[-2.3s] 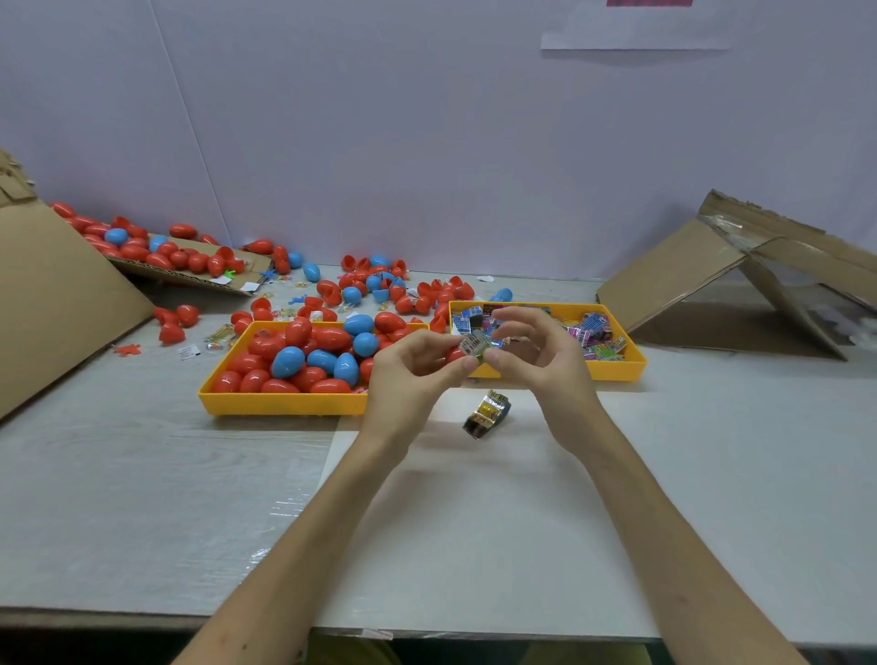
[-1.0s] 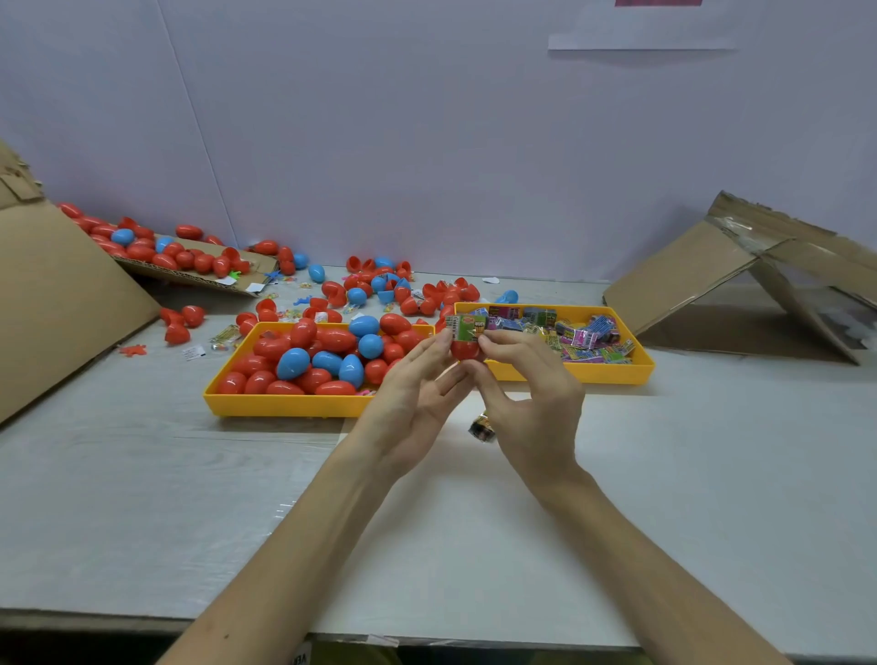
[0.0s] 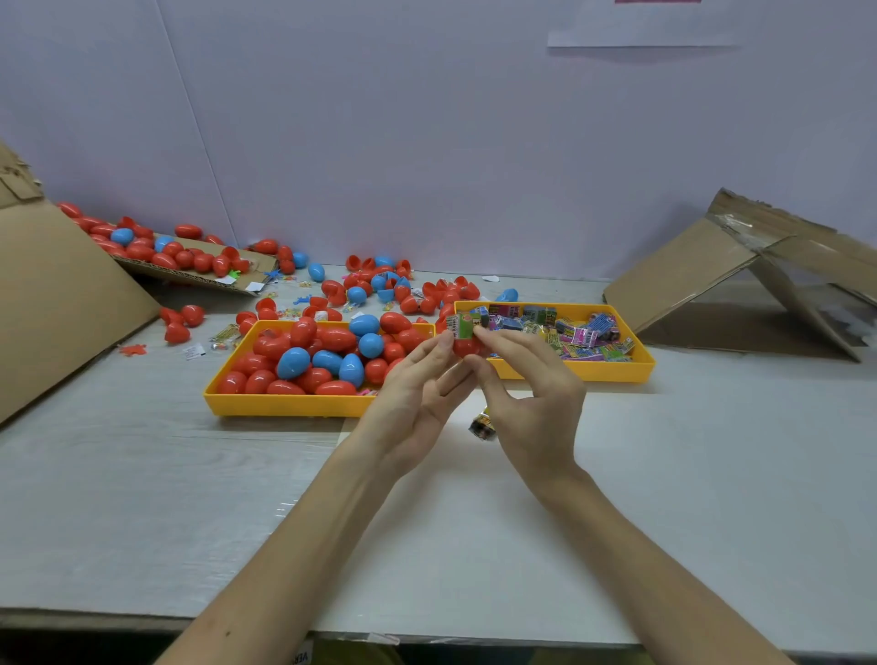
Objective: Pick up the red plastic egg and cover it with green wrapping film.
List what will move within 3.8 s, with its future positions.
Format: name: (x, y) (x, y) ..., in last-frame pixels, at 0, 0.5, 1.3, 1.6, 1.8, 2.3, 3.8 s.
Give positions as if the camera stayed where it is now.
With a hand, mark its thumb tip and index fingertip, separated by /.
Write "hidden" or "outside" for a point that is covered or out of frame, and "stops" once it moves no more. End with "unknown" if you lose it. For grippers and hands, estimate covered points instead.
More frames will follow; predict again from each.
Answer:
left hand: (455, 336)/(474, 331) (457, 334)/(481, 327) (455, 331)/(495, 330) (462, 332)/(497, 335) (456, 333)/(494, 333) (455, 328)/(492, 326) (476, 340)/(480, 320)
right hand: (477, 356)/(487, 326) (482, 356)/(488, 331) (474, 352)/(487, 322) (477, 354)/(485, 332) (473, 353)/(486, 319) (474, 359)/(484, 319) (500, 347)/(500, 352)

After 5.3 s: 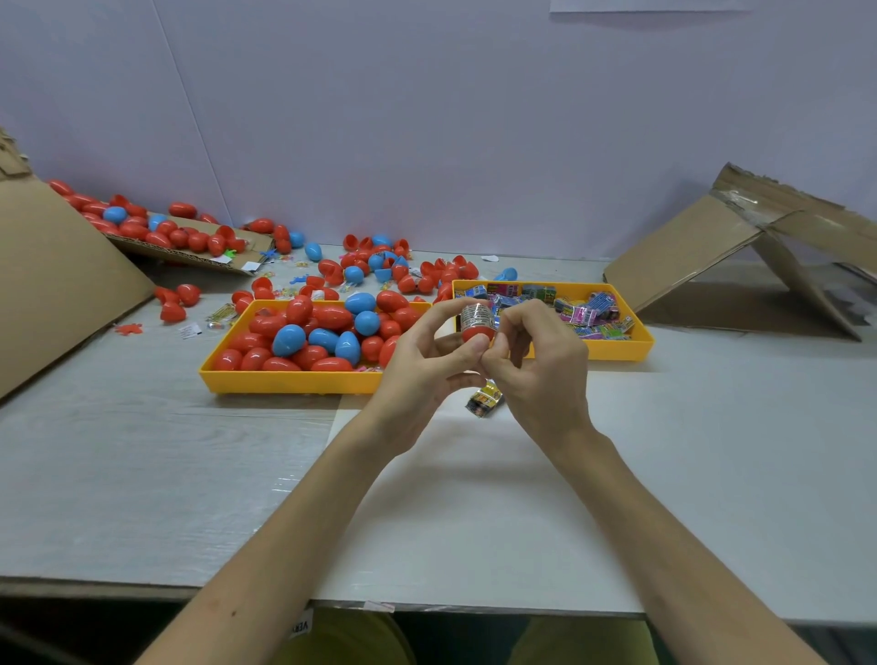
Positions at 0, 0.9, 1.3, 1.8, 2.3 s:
red plastic egg: (477, 328) (476, 328) (461, 313) (460, 314) (471, 324)
green printed film sleeve: (477, 317) (475, 317) (458, 300) (460, 304) (471, 316)
left hand: (489, 339)/(488, 302) (490, 336)/(483, 305) (468, 317)/(479, 293) (474, 323)/(476, 283) (486, 335)/(483, 295)
right hand: (498, 335)/(504, 339) (497, 334)/(500, 339) (489, 312)/(492, 308) (486, 320)/(486, 312) (497, 327)/(498, 332)

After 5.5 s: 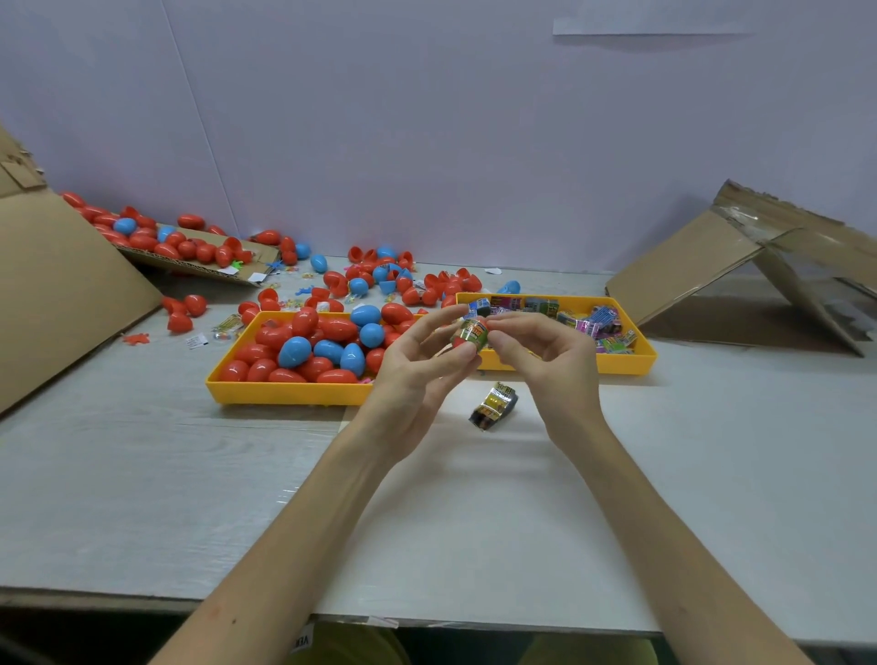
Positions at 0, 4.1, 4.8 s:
red plastic egg: (470, 337) (486, 328) (844, 197)
green printed film sleeve: (471, 335) (493, 334) (845, 194)
curled bundle of film sleeves: (493, 406) (493, 406) (512, 399)
left hand: (483, 351)/(474, 311) (474, 331)/(471, 310) (483, 425)/(521, 410)
right hand: (490, 333)/(487, 319) (505, 328)/(496, 311) (688, 226)/(673, 222)

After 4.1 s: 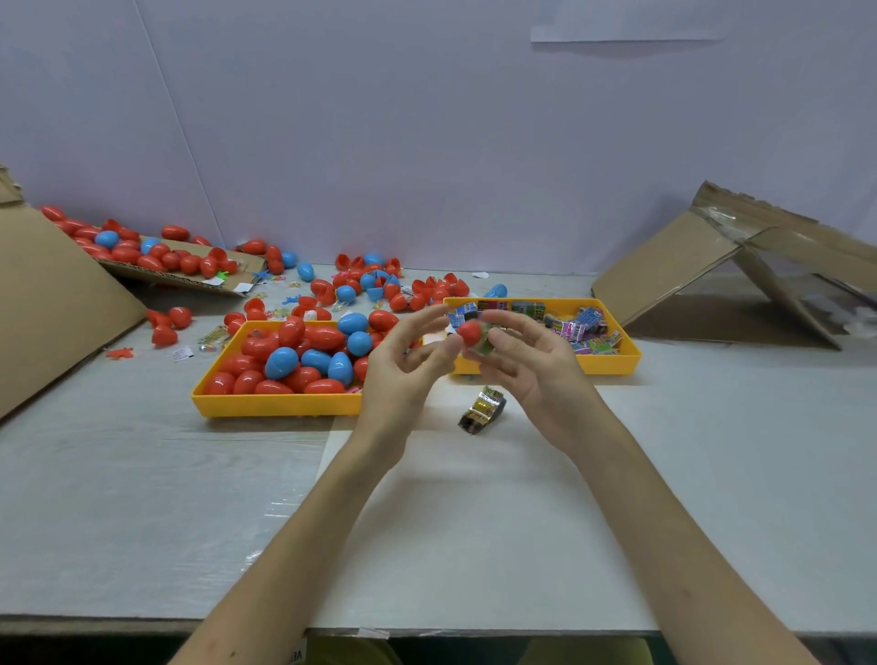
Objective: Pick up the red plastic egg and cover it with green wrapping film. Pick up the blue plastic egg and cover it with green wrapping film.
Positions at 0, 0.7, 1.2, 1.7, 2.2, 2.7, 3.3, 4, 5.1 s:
red plastic egg: (471, 333) (814, 196) hidden hidden hidden hidden hidden hidden hidden
green printed film sleeve: (478, 339) (814, 193) hidden hidden hidden hidden hidden hidden hidden
blue plastic egg: (359, 343) (359, 343) (359, 343) (359, 343) (359, 343) (359, 341) (456, 342) (462, 387) (463, 378)
yellow-green printed film sleeve: hidden hidden hidden (489, 405) (533, 371) (522, 365) (529, 343) (514, 367) (509, 367)
left hand: (459, 337)/(456, 315) (472, 429)/(509, 414) (483, 414)/(496, 361) (479, 408)/(490, 369) (480, 405)/(491, 363) (363, 336)/(361, 310) (438, 309)/(467, 336) (510, 364)/(511, 381) (503, 366)/(502, 370)
right hand: (490, 333)/(481, 316) (667, 228)/(653, 224) (524, 403)/(486, 399) (505, 404)/(499, 399) (542, 368)/(540, 365) (529, 358)/(524, 344) (532, 350)/(538, 339) (525, 349)/(519, 326) (515, 353)/(515, 356)

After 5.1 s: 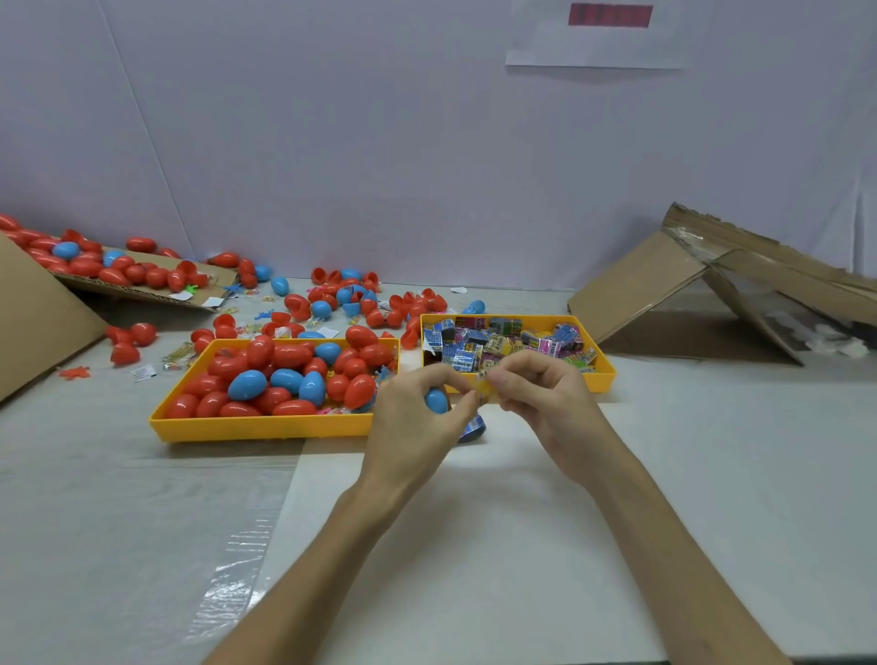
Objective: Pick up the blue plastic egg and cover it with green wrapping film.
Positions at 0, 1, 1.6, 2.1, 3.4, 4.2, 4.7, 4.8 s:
blue plastic egg: (437, 400) (459, 368) (458, 367) (465, 378) (461, 387) (463, 385) (465, 372) (465, 372)
yellow-green printed film sleeve: (484, 389) (488, 366) (487, 366) (489, 375) (479, 381) (474, 374) (465, 354) (468, 354)
left hand: (479, 387)/(477, 392) (459, 361)/(455, 328) (460, 366)/(455, 331) (470, 383)/(473, 354) (464, 394)/(471, 368) (473, 387)/(470, 362) (460, 372)/(457, 358) (460, 370)/(458, 357)
right hand: (489, 375)/(490, 379) (502, 362)/(490, 349) (500, 363)/(489, 353) (488, 375)/(499, 347) (479, 378)/(483, 370) (475, 378)/(483, 376) (467, 386)/(469, 344) (470, 385)/(469, 343)

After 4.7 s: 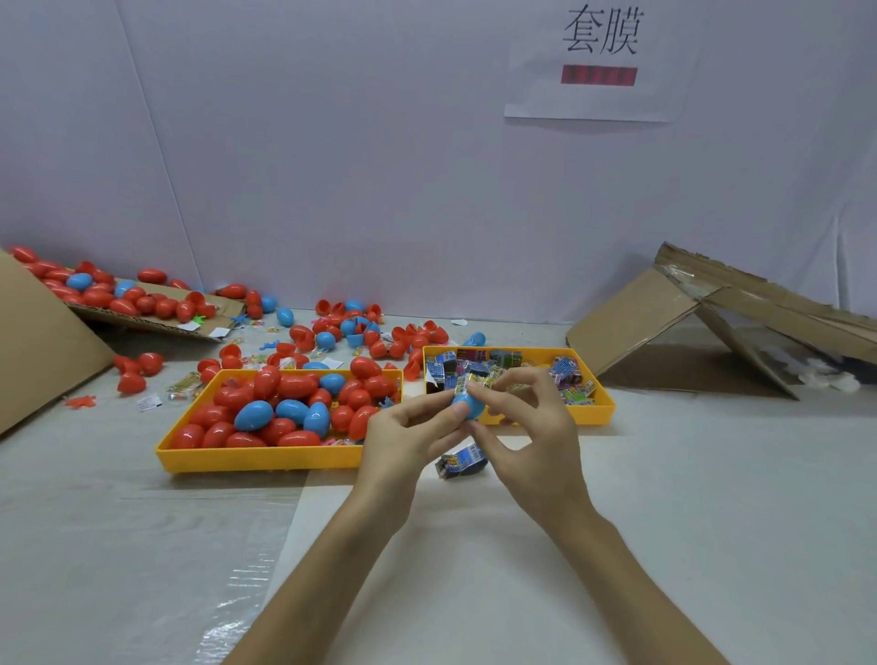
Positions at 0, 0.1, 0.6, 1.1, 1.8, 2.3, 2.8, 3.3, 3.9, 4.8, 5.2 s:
left hand: (465, 404)/(461, 390) (464, 402)/(461, 389) (462, 398)/(467, 389) (461, 396)/(477, 391) (464, 394)/(490, 392) (458, 386)/(488, 387) (460, 388)/(479, 387) (459, 390)/(480, 388) (469, 407)/(464, 384) (459, 393)/(471, 384) (460, 399)/(466, 387)

